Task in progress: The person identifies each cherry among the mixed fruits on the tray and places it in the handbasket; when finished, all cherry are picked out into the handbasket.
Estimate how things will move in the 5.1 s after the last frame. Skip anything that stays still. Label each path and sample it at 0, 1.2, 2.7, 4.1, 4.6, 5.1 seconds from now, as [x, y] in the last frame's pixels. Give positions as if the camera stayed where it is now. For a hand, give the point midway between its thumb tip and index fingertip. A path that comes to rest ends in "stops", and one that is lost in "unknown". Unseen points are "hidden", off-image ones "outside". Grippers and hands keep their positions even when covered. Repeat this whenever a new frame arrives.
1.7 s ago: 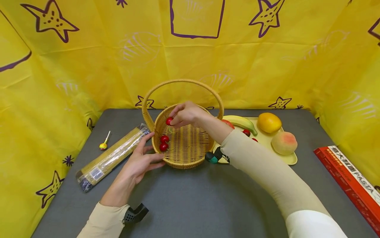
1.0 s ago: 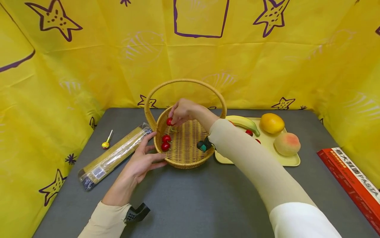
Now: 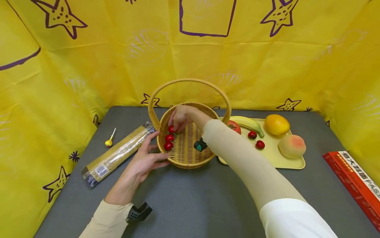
right hand: [169, 129] [168, 129] [181, 125] [241, 140] [240, 143] [238, 145]

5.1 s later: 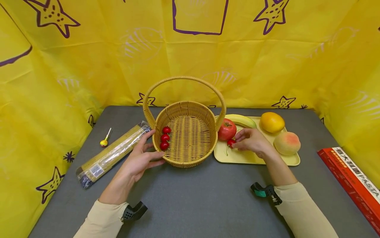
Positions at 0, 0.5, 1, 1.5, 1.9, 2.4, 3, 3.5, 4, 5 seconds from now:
red cherry: [231, 143] [231, 143] [234, 144] [238, 144] [239, 142] [240, 141] [231, 138] [210, 136] [187, 128] [174, 120]
right hand: [233, 143] [232, 144] [233, 145] [236, 145] [238, 143] [239, 142] [230, 139] [209, 137] [186, 130] [171, 119]

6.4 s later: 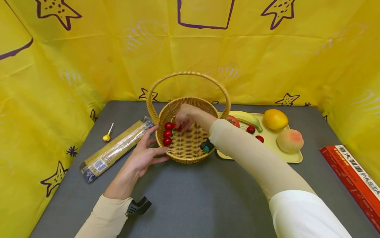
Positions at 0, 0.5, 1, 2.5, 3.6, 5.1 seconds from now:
right hand: [173, 126] [172, 127] [173, 125] [190, 121] [241, 124] [258, 136]

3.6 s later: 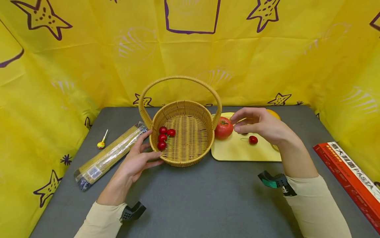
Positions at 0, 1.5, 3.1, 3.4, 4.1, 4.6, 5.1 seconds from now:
red cherry: [253, 140] [252, 140] [249, 140] [248, 139] [238, 139] [218, 136] [196, 137]
right hand: [232, 125] [250, 136] [248, 142] [247, 140] [238, 140] [217, 138] [195, 139]

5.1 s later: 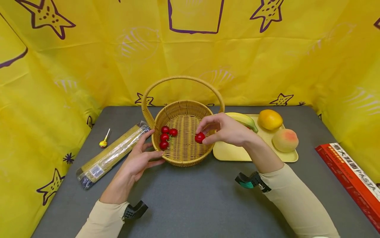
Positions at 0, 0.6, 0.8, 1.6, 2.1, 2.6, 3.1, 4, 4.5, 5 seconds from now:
red cherry: [200, 138] [185, 133] [183, 133] [178, 132] [179, 133] [179, 135] [179, 136] [177, 136] [180, 140] [180, 140]
right hand: [198, 139] [183, 134] [180, 134] [176, 132] [177, 135] [177, 136] [178, 136] [176, 136] [175, 135] [177, 131]

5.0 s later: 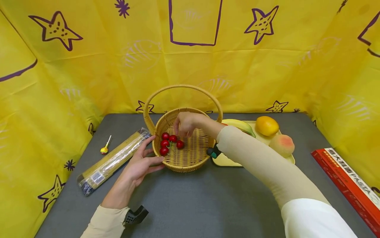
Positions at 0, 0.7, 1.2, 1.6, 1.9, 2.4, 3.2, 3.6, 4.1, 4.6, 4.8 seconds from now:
right hand: [177, 136] [179, 136] [183, 140] [189, 140] [196, 140] [210, 139] [235, 127] [239, 125] [242, 127] [243, 131] [243, 133]

